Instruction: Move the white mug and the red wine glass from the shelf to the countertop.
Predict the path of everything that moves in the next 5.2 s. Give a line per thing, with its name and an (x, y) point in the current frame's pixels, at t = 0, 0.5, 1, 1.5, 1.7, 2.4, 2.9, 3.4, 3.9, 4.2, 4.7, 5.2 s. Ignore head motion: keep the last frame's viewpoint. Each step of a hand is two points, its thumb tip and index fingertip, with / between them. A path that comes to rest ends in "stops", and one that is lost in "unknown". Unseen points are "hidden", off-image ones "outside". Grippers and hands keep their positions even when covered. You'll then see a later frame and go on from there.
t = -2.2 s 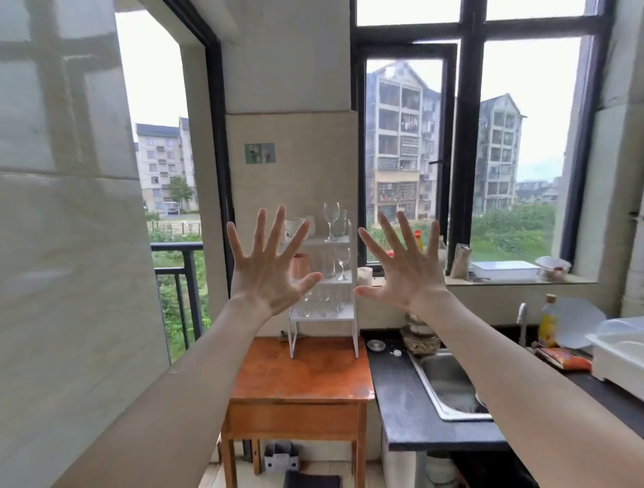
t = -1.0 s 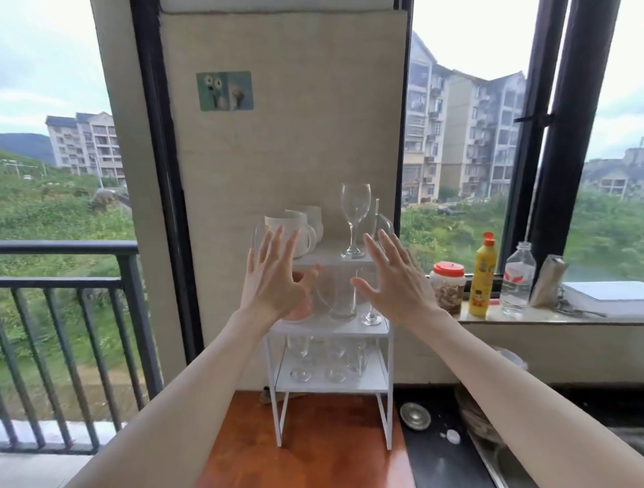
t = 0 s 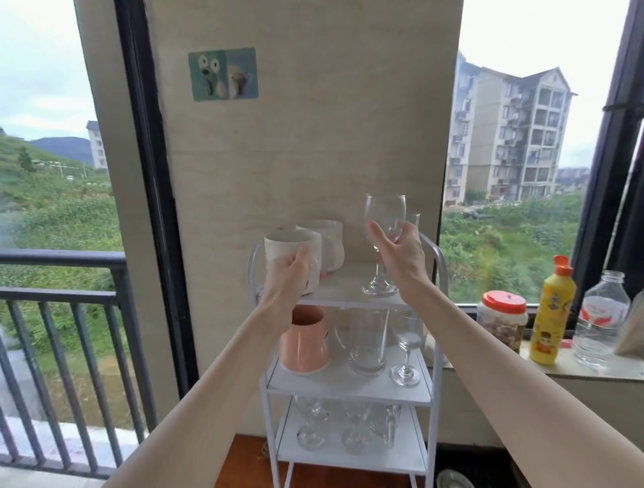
white ceramic mug: (293, 259) (295, 258) (348, 274) (627, 487) outside hidden hidden hidden hidden hidden hidden hidden
clear stemmed wine glass: (383, 231) (390, 223) (440, 241) outside hidden hidden hidden hidden hidden hidden hidden hidden
left hand: (307, 252)/(321, 265) (277, 248)/(282, 253) (314, 256)/(321, 273) (549, 433)/(576, 467) outside unknown
right hand: (366, 220)/(386, 226) (377, 215)/(394, 213) (431, 235)/(431, 228) outside unknown

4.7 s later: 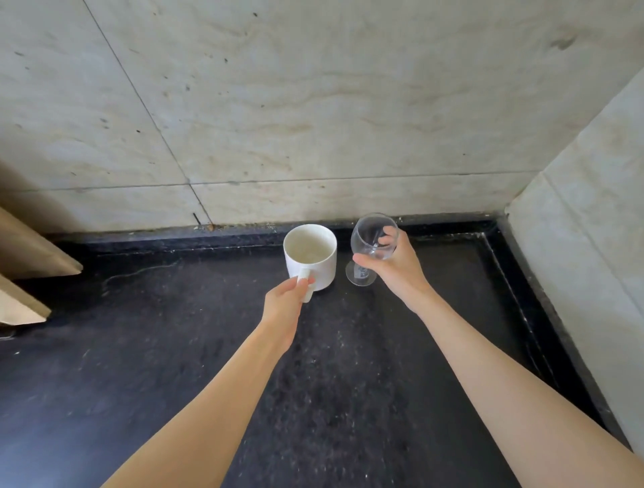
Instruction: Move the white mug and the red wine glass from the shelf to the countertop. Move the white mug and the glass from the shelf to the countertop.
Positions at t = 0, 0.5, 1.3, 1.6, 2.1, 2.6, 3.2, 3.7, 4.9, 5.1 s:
left hand: (312, 278)/(316, 279) (314, 273)/(319, 270) (269, 215)/(247, 167) outside unknown
right hand: (351, 255)/(381, 225) (342, 247)/(369, 218) (354, 207)/(397, 148) outside unknown

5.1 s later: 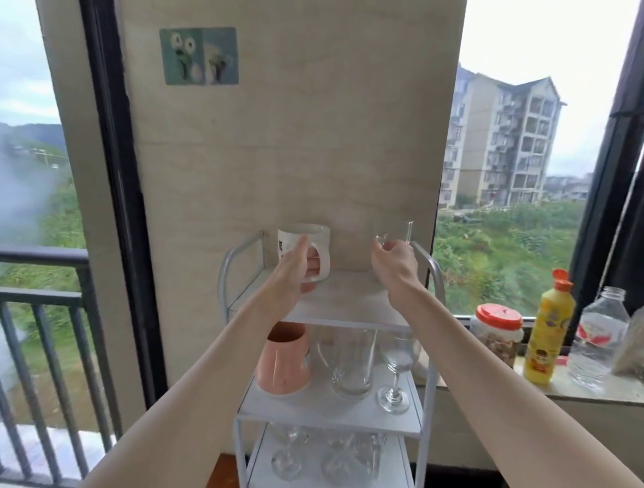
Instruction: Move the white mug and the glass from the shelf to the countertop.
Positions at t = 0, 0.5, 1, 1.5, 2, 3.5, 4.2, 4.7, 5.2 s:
white ceramic mug: (305, 252) (300, 254) (301, 219) (576, 446) hidden hidden hidden hidden hidden
ribbed glass with handle: (392, 241) (385, 249) (411, 223) outside hidden hidden hidden hidden hidden
left hand: (304, 237)/(329, 252) (288, 240)/(299, 250) (279, 217)/(277, 236) (511, 407)/(527, 458) unknown
right hand: (376, 241)/(371, 253) (386, 234)/(370, 250) (433, 202)/(412, 217) outside unknown

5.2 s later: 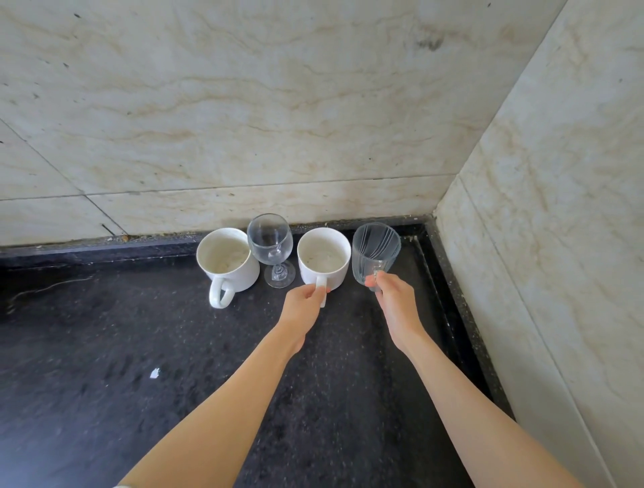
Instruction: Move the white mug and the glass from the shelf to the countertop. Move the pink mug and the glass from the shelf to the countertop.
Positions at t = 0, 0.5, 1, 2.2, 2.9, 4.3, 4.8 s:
left hand: (325, 285)/(332, 299) (283, 279)/(269, 247) unknown
right hand: (369, 280)/(361, 282) (368, 242)/(385, 219) unknown

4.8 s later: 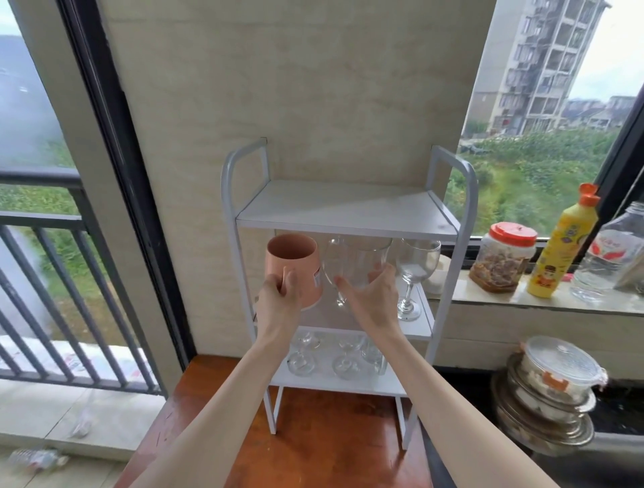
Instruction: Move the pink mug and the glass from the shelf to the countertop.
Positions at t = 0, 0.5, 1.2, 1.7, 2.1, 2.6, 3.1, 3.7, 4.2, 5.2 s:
pink mug: (294, 270) (293, 288) outside hidden hidden hidden hidden hidden hidden hidden
smooth clear glass mug: (360, 270) (368, 288) outside hidden hidden hidden hidden hidden hidden hidden
left hand: (288, 267)/(293, 284) (282, 281)/(289, 293) (414, 451)/outside unknown
right hand: (336, 276)/(371, 264) (336, 293)/(375, 277) outside unknown

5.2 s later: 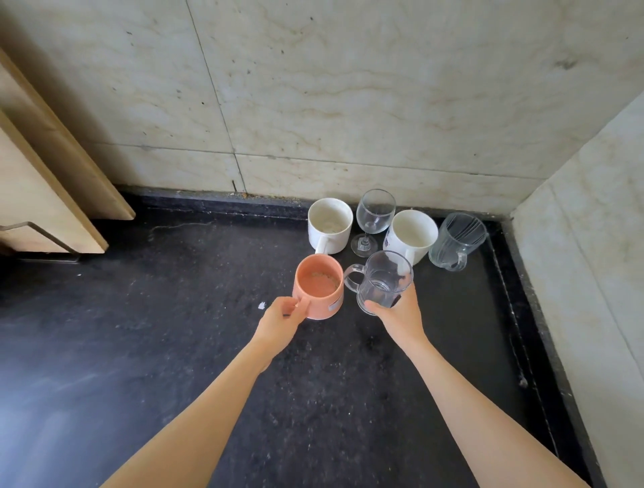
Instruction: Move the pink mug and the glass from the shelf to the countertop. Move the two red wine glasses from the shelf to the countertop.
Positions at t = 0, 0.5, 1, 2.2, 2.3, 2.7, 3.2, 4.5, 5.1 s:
pink mug: (319, 287) (295, 348) hidden hidden hidden hidden hidden hidden hidden
smooth clear glass mug: (383, 282) (371, 359) hidden hidden hidden hidden hidden hidden hidden
left hand: (308, 300)/(301, 308) (127, 271)/(84, 198) unknown
right hand: (361, 301)/(396, 271) (177, 222)/(210, 141) unknown

